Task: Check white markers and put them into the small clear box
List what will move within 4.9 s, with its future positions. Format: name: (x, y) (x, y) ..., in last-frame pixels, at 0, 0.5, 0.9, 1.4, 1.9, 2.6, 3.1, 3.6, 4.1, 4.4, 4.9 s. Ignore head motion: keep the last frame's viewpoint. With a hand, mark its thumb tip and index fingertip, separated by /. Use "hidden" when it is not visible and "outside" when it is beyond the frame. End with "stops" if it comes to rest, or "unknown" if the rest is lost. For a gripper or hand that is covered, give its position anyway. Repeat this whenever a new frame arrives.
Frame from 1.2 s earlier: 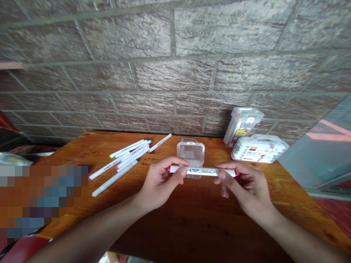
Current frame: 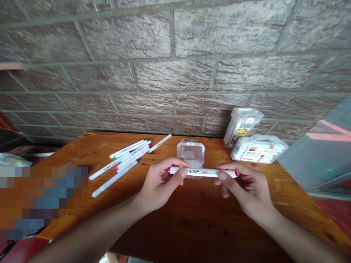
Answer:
right hand: (218, 173)/(216, 171) (219, 173)/(216, 172) (218, 173)/(216, 172) (226, 171)/(217, 169) (222, 171)/(217, 169) stops

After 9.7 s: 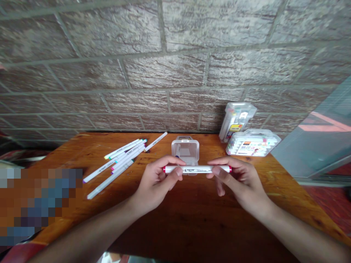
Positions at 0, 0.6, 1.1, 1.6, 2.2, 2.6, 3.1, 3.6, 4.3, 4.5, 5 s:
white marker with pink ends: (197, 169) (197, 169) (197, 168) (197, 169) (198, 164) (197, 161) stops
left hand: (183, 167)/(185, 166) (184, 170)/(185, 165) (182, 165)/(184, 164) (181, 165)/(183, 165) (179, 160)/(182, 161) (175, 157)/(181, 157) (171, 155)/(179, 154) (169, 154)/(178, 152) (167, 154)/(177, 150) (166, 154)/(178, 150) (174, 156)/(180, 154)
right hand: (213, 167)/(208, 165) (212, 170)/(209, 164) (214, 167)/(210, 164) (215, 167)/(210, 164) (217, 161)/(212, 161) (220, 158)/(215, 159) (222, 156)/(215, 156) (224, 156)/(215, 154) (227, 156)/(217, 153) (227, 155)/(216, 152) (220, 158)/(214, 155)

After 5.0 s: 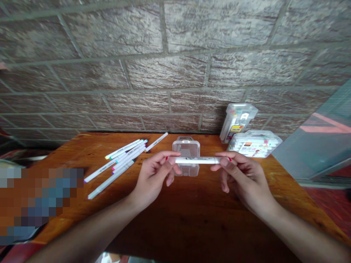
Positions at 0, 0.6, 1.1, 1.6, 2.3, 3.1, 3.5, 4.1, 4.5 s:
white marker with pink ends: (198, 160) (199, 166) stops
left hand: (175, 157)/(181, 155) (183, 168)/(181, 164) (184, 169)/(185, 164) (183, 166)/(184, 163) (182, 165)/(184, 163) (182, 166)/(184, 162) (183, 168)/(183, 164) (181, 166)/(184, 163) (180, 165)/(184, 163)
right hand: (221, 159)/(215, 156) (212, 169)/(212, 163) (211, 169)/(213, 164) (213, 167)/(211, 163) (214, 165)/(211, 162) (215, 165)/(211, 163) (213, 168)/(211, 163) (216, 165)/(212, 163) (218, 164)/(212, 163)

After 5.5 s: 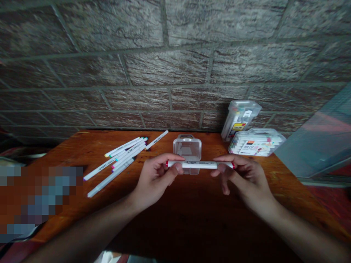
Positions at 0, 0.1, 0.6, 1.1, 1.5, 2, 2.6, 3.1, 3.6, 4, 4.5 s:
left hand: (183, 164)/(185, 161) (182, 163)/(184, 160) (175, 158)/(182, 155) (171, 156)/(181, 154) (169, 154)/(180, 152) (167, 154)/(180, 152) (169, 155)/(180, 152) (175, 156)/(181, 153) (185, 164)/(184, 159) (183, 162)/(183, 160) (181, 161)/(182, 158)
right hand: (220, 164)/(214, 161) (220, 163)/(214, 161) (226, 158)/(216, 157) (228, 158)/(217, 156) (228, 156)/(218, 155) (229, 158)/(219, 155) (229, 156)/(220, 155) (224, 158)/(216, 156) (215, 165)/(214, 160) (213, 165)/(213, 164) (218, 163)/(213, 159)

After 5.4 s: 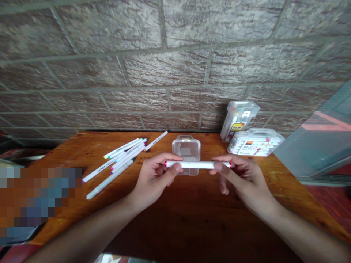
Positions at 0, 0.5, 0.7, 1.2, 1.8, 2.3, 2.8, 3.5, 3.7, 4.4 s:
white marker with pink ends: (198, 164) (198, 166) (198, 166) (198, 165) (199, 162) (199, 161) (199, 161) (198, 160) (198, 159) (197, 157)
left hand: (183, 164)/(183, 161) (183, 165)/(182, 163) (182, 164)/(182, 163) (182, 164)/(183, 160) (178, 160)/(182, 157) (175, 158)/(181, 156) (174, 157)/(181, 156) (172, 155)/(180, 154) (171, 154)/(179, 152) (169, 154)/(178, 150)
right hand: (215, 164)/(212, 162) (214, 166)/(212, 163) (215, 164)/(212, 163) (215, 164)/(213, 161) (218, 161)/(213, 159) (220, 160)/(214, 158) (221, 159)/(215, 159) (225, 156)/(216, 156) (226, 156)/(219, 155) (227, 154)/(219, 155)

